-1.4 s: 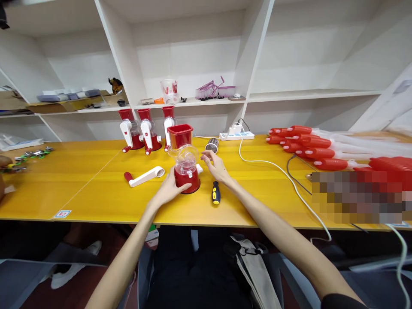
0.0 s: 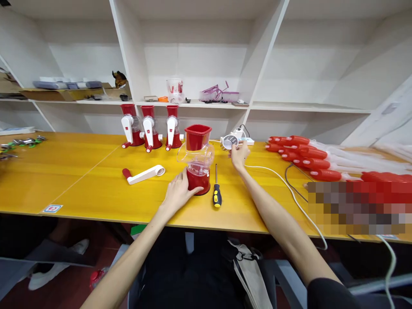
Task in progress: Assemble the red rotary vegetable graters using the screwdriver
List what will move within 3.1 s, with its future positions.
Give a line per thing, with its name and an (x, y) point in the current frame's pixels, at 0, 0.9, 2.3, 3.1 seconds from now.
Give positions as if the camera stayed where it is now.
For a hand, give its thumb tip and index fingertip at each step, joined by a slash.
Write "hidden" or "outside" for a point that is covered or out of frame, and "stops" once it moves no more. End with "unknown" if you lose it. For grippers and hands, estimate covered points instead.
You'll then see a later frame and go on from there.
red rotary grater body with clear housing: (198, 160) (200, 163) (200, 166) (202, 168)
metal grater drum with white rim: (230, 142) (157, 152) (195, 160) (201, 163)
left hand: (201, 188)/(189, 168) (155, 154)/(149, 147) (186, 145)/(188, 149) (188, 158)/(191, 162)
right hand: (231, 143)/(235, 143) (236, 176)/(232, 169) (210, 173)/(216, 153) (223, 166)/(219, 158)

